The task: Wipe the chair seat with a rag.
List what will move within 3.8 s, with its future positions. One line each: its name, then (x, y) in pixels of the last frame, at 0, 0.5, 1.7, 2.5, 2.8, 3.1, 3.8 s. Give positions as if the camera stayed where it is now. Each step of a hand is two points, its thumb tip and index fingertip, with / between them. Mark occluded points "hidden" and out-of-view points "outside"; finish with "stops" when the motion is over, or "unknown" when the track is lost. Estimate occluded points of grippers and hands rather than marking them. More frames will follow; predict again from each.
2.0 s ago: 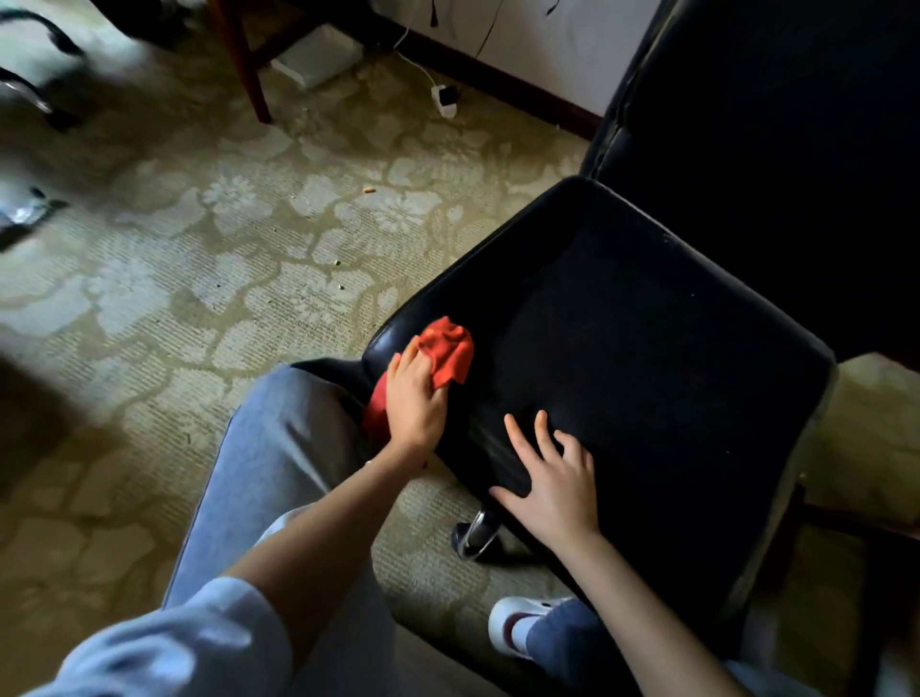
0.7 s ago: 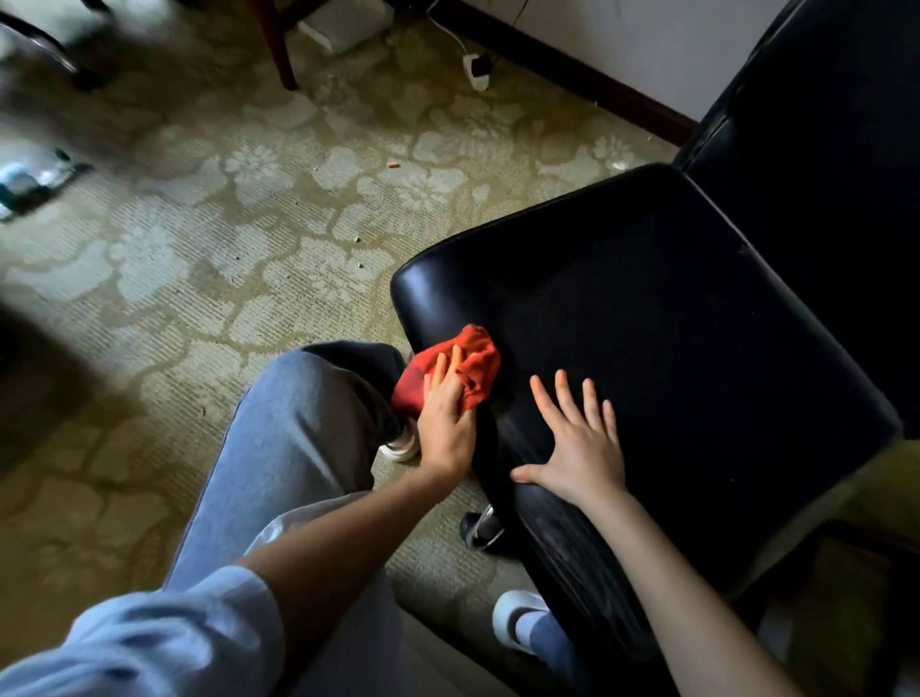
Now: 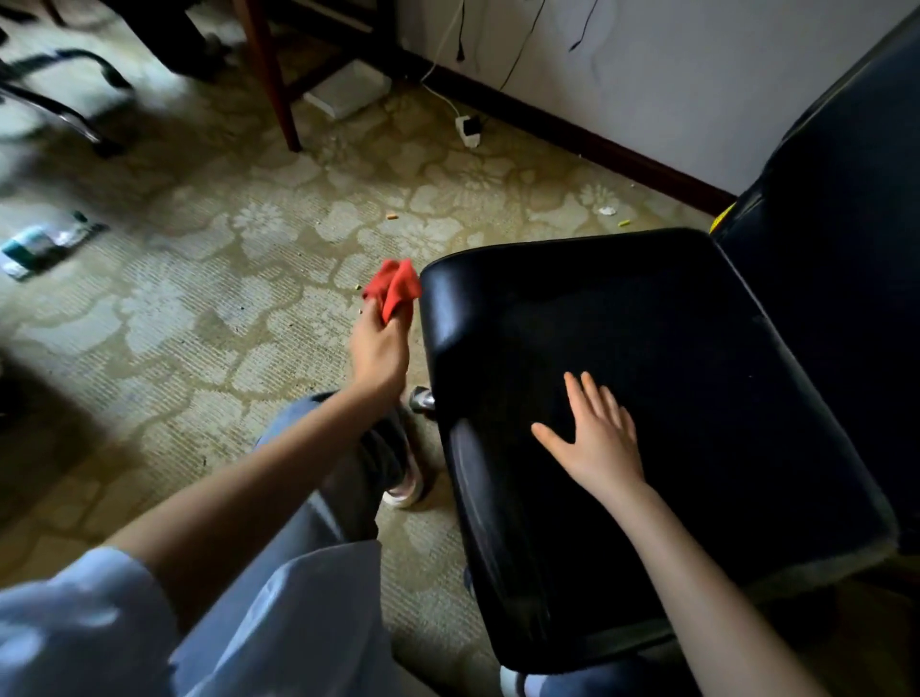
red rag: (391, 292) (496, 303) (505, 421) (516, 276) (540, 325) (543, 375) (552, 381)
left hand: (406, 291)/(404, 283) (525, 323)/(543, 276) (558, 454)/(577, 428) (569, 287)/(574, 265) (593, 354)/(599, 334) (603, 400)/(608, 386) (548, 325)/(587, 348)
right hand: (535, 418)/(572, 363) (555, 431)/(575, 402) (574, 445)/(590, 406) (579, 440)/(590, 405) (583, 422)/(588, 398) (610, 447)/(604, 424) (559, 414)/(577, 388)

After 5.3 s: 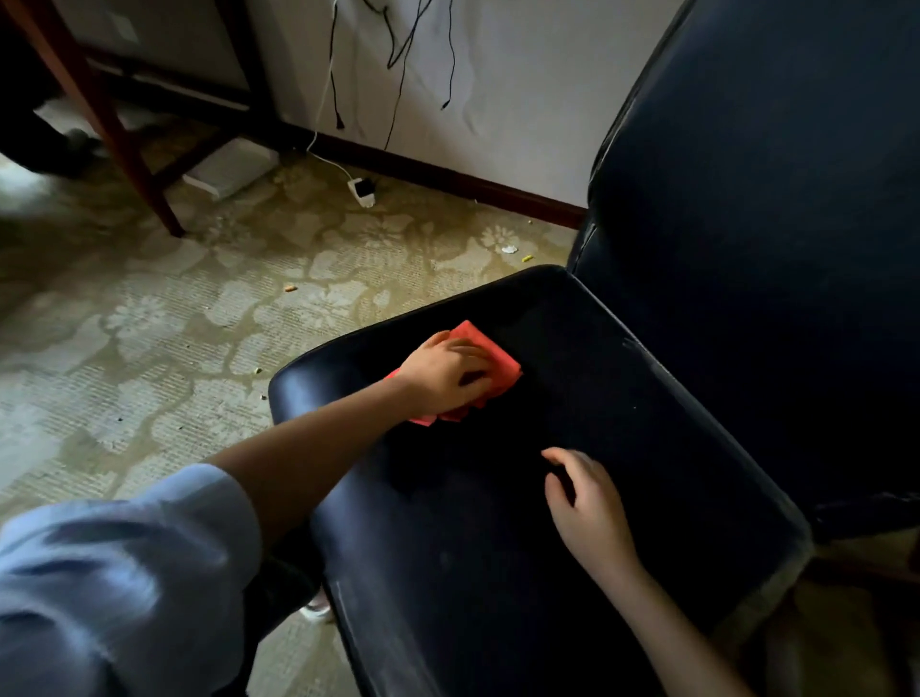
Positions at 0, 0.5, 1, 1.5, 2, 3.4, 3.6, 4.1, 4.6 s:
red rag: (467, 371) (469, 337) (486, 410) (507, 359) (490, 312) (514, 278) (526, 295) (551, 418) (541, 272)
left hand: (494, 378)/(494, 356) (501, 339)/(495, 301) (528, 430)/(534, 395) (505, 360)/(507, 333) (533, 311)/(523, 288) (547, 275)/(530, 268) (565, 305)/(561, 279) (582, 452)/(603, 430) (565, 270)/(558, 264)
right hand: (550, 473)/(541, 453) (545, 475)/(544, 445) (559, 464)/(573, 430) (610, 471)/(607, 440) (608, 475)/(606, 449) (613, 468)/(611, 441) (614, 470)/(614, 446) (622, 473)/(614, 454) (617, 473)/(610, 448)

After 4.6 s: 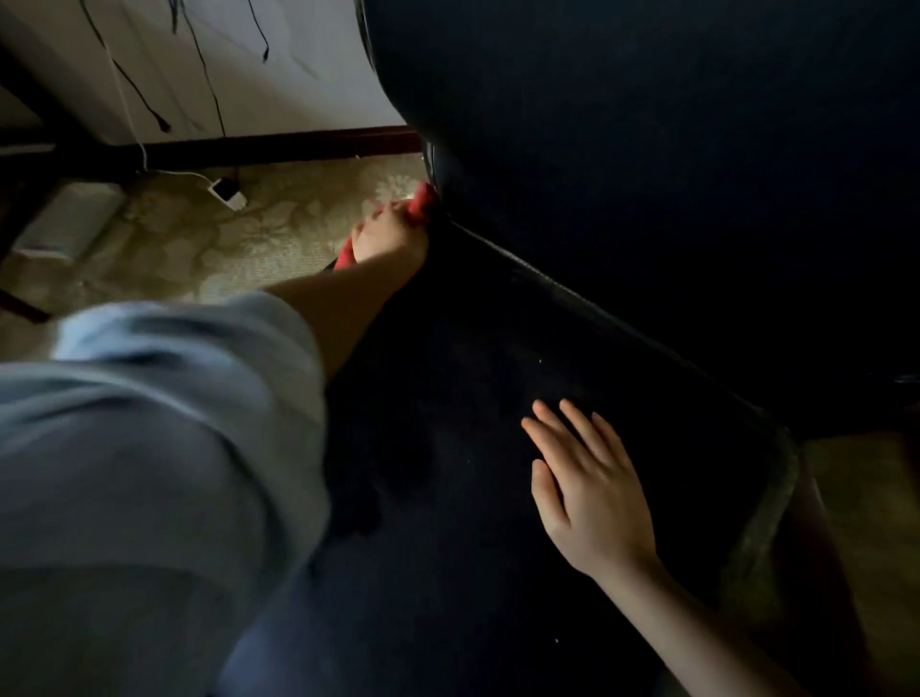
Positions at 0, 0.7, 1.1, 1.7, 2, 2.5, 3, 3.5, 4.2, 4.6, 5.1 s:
red rag: (388, 223) (487, 308) (425, 341) (446, 497) (414, 626) (175, 446) (267, 545) (301, 685) (190, 628) outside (149, 614)
black swivel chair: (453, 467) (453, 467) (453, 467) (453, 467) (453, 467) (453, 467) (453, 467) (453, 467) (453, 467) (476, 482) (464, 467)
left hand: (413, 209)/(409, 204) (553, 310)/(553, 290) (474, 366)/(482, 323) (517, 549)/(527, 488) (489, 655)/(506, 612) (238, 428)/(232, 382) (340, 564)/(349, 511) outside/(380, 660) (220, 643)/(238, 588) outside (159, 649)/(145, 581)
right hand: (537, 456)/(526, 420) (539, 454)/(532, 420) (546, 445)/(534, 410) (551, 469)/(551, 434) (533, 580)/(523, 518) (439, 627)/(453, 554) (445, 634)/(461, 560) outside/(479, 623) outside/(477, 660) outside/(472, 663) outside/(409, 640)

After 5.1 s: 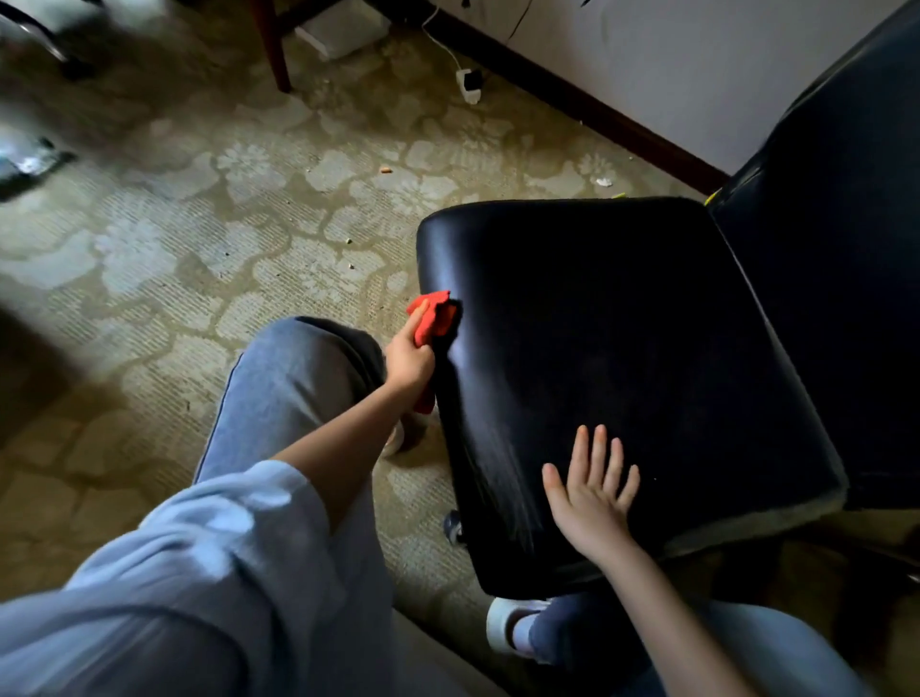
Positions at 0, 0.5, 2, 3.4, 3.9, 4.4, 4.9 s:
red rag: (430, 323) (443, 371) (480, 428) (573, 335) (558, 311) (550, 464) (573, 324)
left hand: (427, 345)/(435, 304) (427, 397)/(449, 356) (473, 434)/(494, 430) (573, 333)/(596, 332) (601, 327)/(605, 301) (584, 503)/(590, 487) (620, 342)/(621, 308)
right hand: (547, 459)/(584, 425) (518, 427)/(563, 398) (515, 431)/(558, 399) (597, 515)/(641, 433) (587, 507)/(638, 429) (572, 504)/(606, 462) (575, 505)/(640, 439)

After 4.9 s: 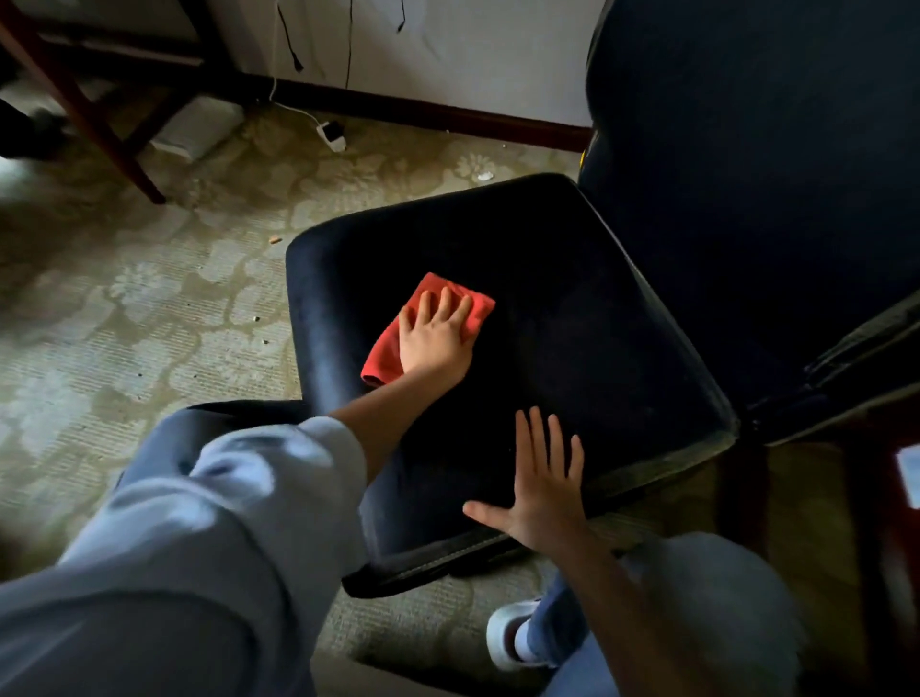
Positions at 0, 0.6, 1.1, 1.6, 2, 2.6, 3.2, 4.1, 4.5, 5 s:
red rag: (428, 326) (460, 444) (301, 414) (351, 471) (394, 552) (309, 446) (275, 456) (282, 415) (229, 359) (274, 392)
black swivel chair: (500, 366) (494, 367) (481, 360) (476, 357) (479, 364) (472, 355) (462, 364) (455, 349) (463, 351) (463, 351)
left hand: (476, 327)/(470, 293) (497, 472)/(526, 440) (310, 438)/(313, 384) (368, 492)/(369, 451) (401, 563)/(416, 525) (327, 457)/(325, 427) (278, 471)/(291, 438) (287, 417)/(301, 395) (237, 355)/(235, 334) (304, 391)/(306, 369)
right hand: (463, 505)/(521, 414) (461, 536)/(549, 432) (399, 585)/(398, 452) (403, 586)/(403, 456) (420, 600)/(440, 465) (379, 568)/(388, 444) (344, 455)/(348, 397) (344, 465)/(360, 373) (342, 467)/(359, 374) (353, 467)/(362, 379)

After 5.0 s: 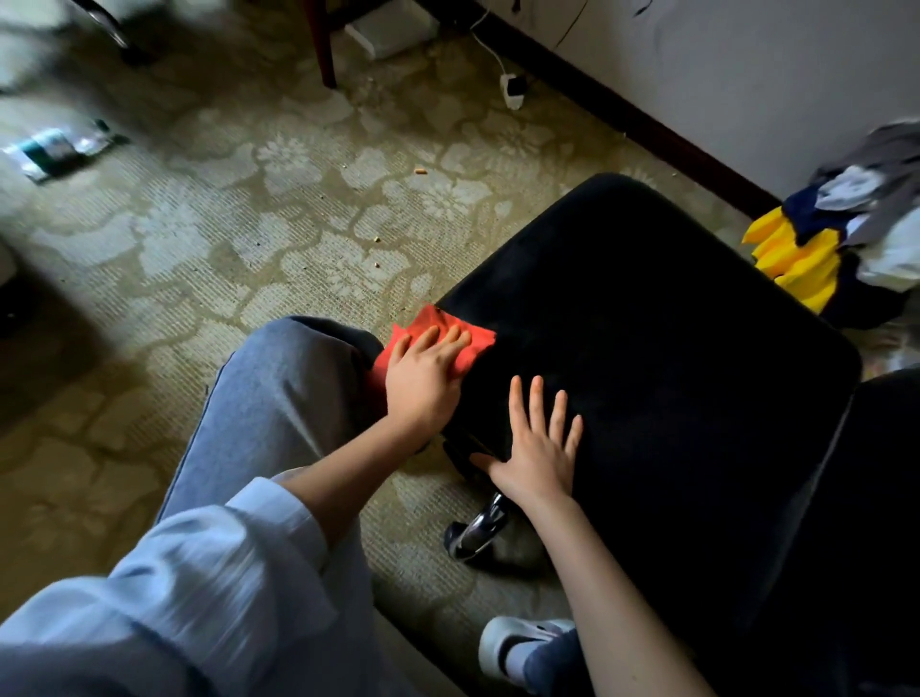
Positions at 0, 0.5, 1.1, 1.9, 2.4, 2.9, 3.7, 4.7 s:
red rag: (434, 345) (444, 320) (510, 296) (498, 376) (566, 412) (564, 428) (506, 349) (570, 326)
left hand: (465, 359)/(467, 335) (445, 268)/(462, 277) (520, 318)/(519, 269) (542, 404)/(548, 378) (579, 344)/(621, 389) (594, 419)/(593, 426) (556, 407)/(558, 324) (607, 335)/(633, 303)
right hand: (475, 448)/(520, 372) (473, 448)/(533, 373) (520, 419)/(554, 387) (526, 429)/(559, 387) (612, 372)/(604, 374) (614, 362)/(608, 363) (587, 471)/(602, 447) (667, 462)/(675, 438)

